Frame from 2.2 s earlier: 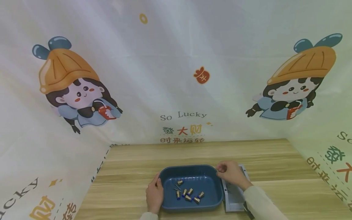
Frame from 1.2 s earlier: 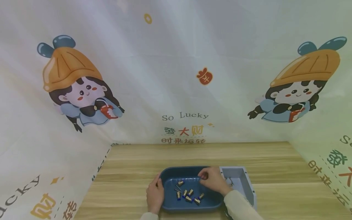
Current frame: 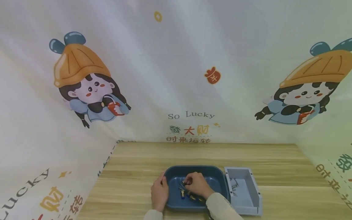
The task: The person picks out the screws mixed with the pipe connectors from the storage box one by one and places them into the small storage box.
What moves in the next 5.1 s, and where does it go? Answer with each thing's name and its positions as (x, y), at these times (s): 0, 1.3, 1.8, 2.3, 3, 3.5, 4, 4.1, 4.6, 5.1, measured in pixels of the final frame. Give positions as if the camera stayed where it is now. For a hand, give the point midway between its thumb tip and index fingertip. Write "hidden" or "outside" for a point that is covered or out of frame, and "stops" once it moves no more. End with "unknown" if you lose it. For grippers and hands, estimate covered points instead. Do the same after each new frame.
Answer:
small silver screw: (180, 189) (181, 188) (182, 189) (181, 189) (190, 181) (201, 175) (217, 172) (220, 172) (231, 172) (233, 176)
right hand: (180, 180) (179, 186) (180, 186) (180, 183) (187, 176) (199, 171) (213, 169) (217, 168) (228, 168) (229, 172)

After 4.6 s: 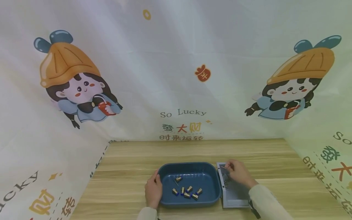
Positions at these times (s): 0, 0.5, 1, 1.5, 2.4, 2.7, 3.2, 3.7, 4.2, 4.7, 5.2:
small silver screw: (223, 168) (225, 172) (225, 175) hidden hidden hidden hidden hidden hidden hidden hidden
right hand: (220, 164) (221, 168) (220, 170) (219, 166) (204, 163) (198, 165) (186, 169) (179, 173) (174, 178) stops

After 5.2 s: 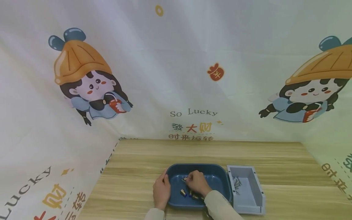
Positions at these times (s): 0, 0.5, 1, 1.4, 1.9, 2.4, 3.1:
small silver screw: (185, 180) (190, 176) (205, 168) (216, 167) (228, 169) (235, 172) hidden
right hand: (183, 177) (187, 172) (202, 166) (212, 165) (222, 166) (231, 169) unknown

